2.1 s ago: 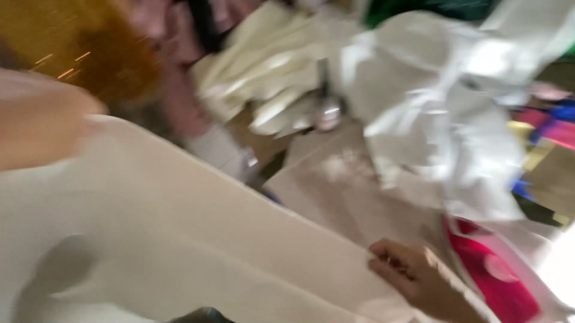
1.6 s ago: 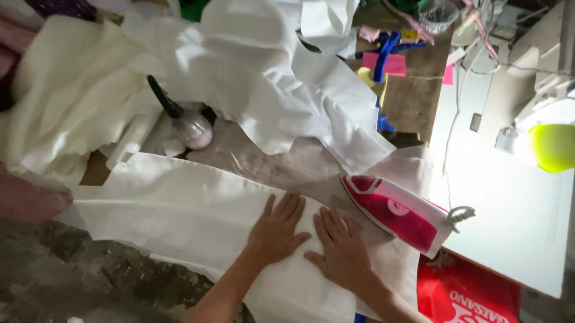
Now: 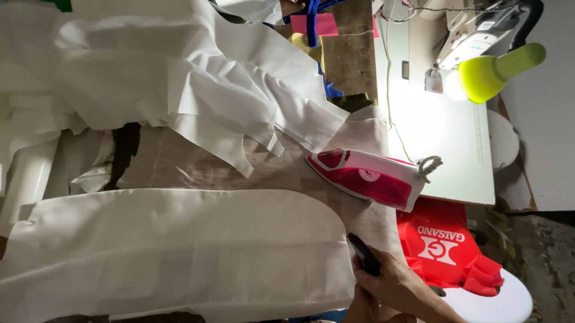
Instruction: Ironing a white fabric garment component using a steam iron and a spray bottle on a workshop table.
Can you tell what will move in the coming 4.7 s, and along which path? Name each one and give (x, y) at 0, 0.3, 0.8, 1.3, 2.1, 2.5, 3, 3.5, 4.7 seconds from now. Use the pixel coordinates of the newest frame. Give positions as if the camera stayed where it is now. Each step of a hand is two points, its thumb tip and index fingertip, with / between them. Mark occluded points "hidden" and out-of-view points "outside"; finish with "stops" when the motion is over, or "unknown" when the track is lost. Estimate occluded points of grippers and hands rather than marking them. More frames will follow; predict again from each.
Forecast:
clear spray bottle with black trigger: (370, 265) (348, 247) (280, 244) (123, 144) (118, 128) (122, 133) stops
pink and white steam iron: (368, 178) (368, 178) (368, 178) (353, 230) (258, 197) (272, 209) (290, 210) (230, 205) (348, 219)
right hand: (359, 272)/(359, 273) (341, 258)/(334, 250) (323, 225)/(317, 172) (336, 223)/(325, 207) (233, 204)/(235, 186) (241, 206)/(241, 182) (265, 215)/(266, 195) (209, 210)/(192, 180) (326, 219)/(326, 198)

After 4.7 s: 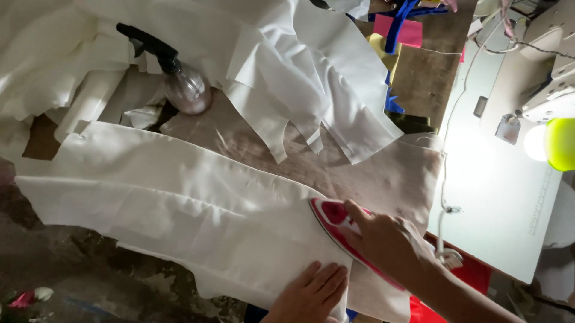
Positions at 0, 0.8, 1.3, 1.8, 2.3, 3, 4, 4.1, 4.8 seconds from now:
pink and white steam iron: (364, 238) (276, 199) (251, 193) (300, 209) (249, 173) (346, 224) (273, 177) (272, 182) (370, 227)
left hand: (341, 311)/(347, 280) (309, 312)/(318, 285) (258, 316)/(247, 277) (260, 205)/(238, 167) (196, 165)/(185, 137) (269, 172)/(244, 139) (172, 173)/(157, 143) (203, 172)/(189, 139) (303, 208)/(291, 171)
right hand: (341, 230)/(348, 209) (251, 193)/(260, 172) (232, 195)/(240, 174) (278, 198)/(285, 178) (223, 170)/(234, 153) (319, 216)/(329, 192) (248, 182)/(256, 161) (242, 174)/(254, 158) (342, 218)/(350, 195)

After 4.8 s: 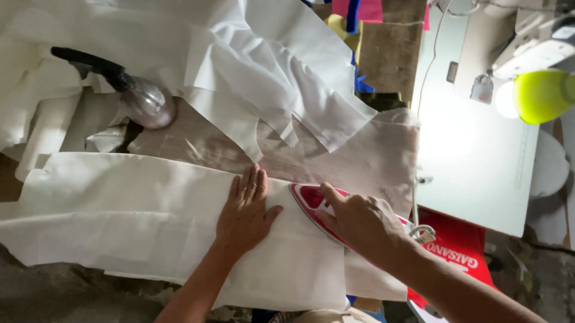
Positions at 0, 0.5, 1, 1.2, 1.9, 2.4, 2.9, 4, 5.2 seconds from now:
pink and white steam iron: (346, 218) (342, 232) (348, 242) (338, 236) (260, 198) (239, 196) (279, 205) (195, 209) (369, 224)
left hand: (282, 207)/(263, 172) (273, 211)/(250, 173) (324, 307)/(321, 268) (323, 308)/(320, 268) (306, 289)/(315, 269) (232, 255)/(228, 224) (247, 215)/(226, 182) (125, 309)/(109, 269) (160, 166)/(149, 144)
right hand: (319, 213)/(324, 187) (320, 235)/(319, 205) (324, 248)/(324, 223) (317, 242)/(319, 219) (241, 200)/(247, 178) (219, 195)/(231, 174) (257, 206)/(264, 180) (184, 194)/(200, 186) (366, 197)/(362, 191)

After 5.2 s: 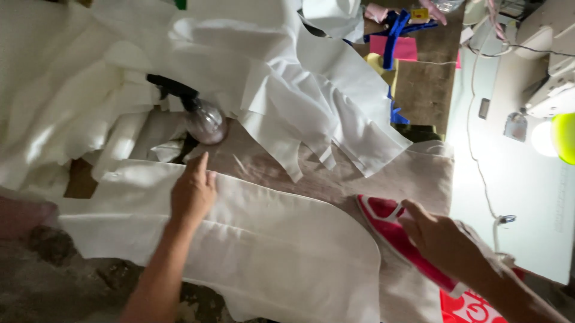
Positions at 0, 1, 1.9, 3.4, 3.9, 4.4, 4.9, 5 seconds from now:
white fabric jacket panel: (234, 240) (243, 264) (210, 313) (200, 220) (210, 225) (219, 227) stops
pink and white steam iron: (413, 240) hidden (408, 217) stops
left hand: (216, 173)/(208, 153) (218, 306)/(159, 265) outside (263, 211)/(272, 204) (266, 210)/(279, 197) (307, 289)/(316, 246) (268, 206)/(256, 170) (261, 200)/(249, 166)
right hand: (407, 216)/(402, 210) (125, 164)/(59, 75) (468, 306)/(491, 277) (343, 299)/(332, 270) (352, 266)/(337, 251) (310, 285)/(321, 254) (300, 266)/(311, 237) (300, 265)/(309, 236)

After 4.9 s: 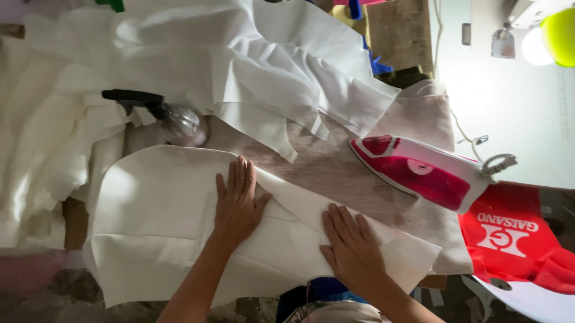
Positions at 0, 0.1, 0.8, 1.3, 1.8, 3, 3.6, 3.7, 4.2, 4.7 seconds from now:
white fabric jacket panel: (229, 233) (229, 233) (229, 233) (231, 225) (228, 224) (232, 230) (245, 228) (242, 228) (240, 228) (233, 227)
left hand: (272, 195)/(250, 162) (264, 191)/(242, 160) (320, 219)/(298, 187) (323, 223)/(302, 189) (320, 230)/(316, 200) (280, 199)/(259, 171) (239, 162)/(222, 150) (238, 162)/(222, 151) (222, 161)/(214, 157) (301, 212)/(265, 183)
right hand: (320, 245)/(323, 214) (319, 245)/(321, 214) (319, 249)/(318, 220) (377, 242)/(382, 261) (375, 250)/(378, 268) (325, 237)/(335, 203) (326, 238)/(332, 205) stops

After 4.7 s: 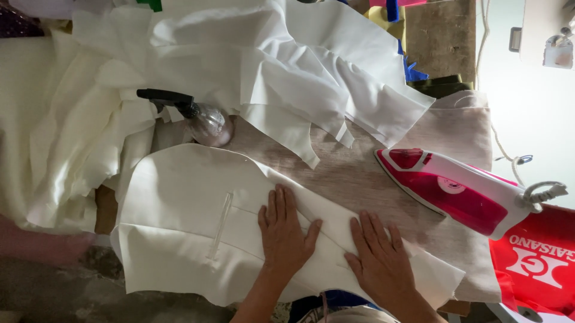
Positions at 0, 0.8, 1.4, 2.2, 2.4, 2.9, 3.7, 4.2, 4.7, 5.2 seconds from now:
white fabric jacket panel: (252, 229) (265, 235) stops
left hand: (320, 220)/(286, 188) (332, 225)/(289, 188) (333, 225)/(289, 188) (333, 224)/(288, 188) (333, 224)/(289, 188) (325, 211)/(277, 173) (340, 223)/(311, 195) (349, 229)/(313, 196) stops
right hand: (345, 253)/(353, 220) (415, 259)/(410, 244) (413, 250)/(407, 241) (356, 279)/(352, 236) (356, 277)/(352, 236) (357, 274)/(353, 235) (357, 272)/(353, 234) (377, 287)/(378, 238) (419, 280)/(422, 243) (418, 264)/(406, 267)

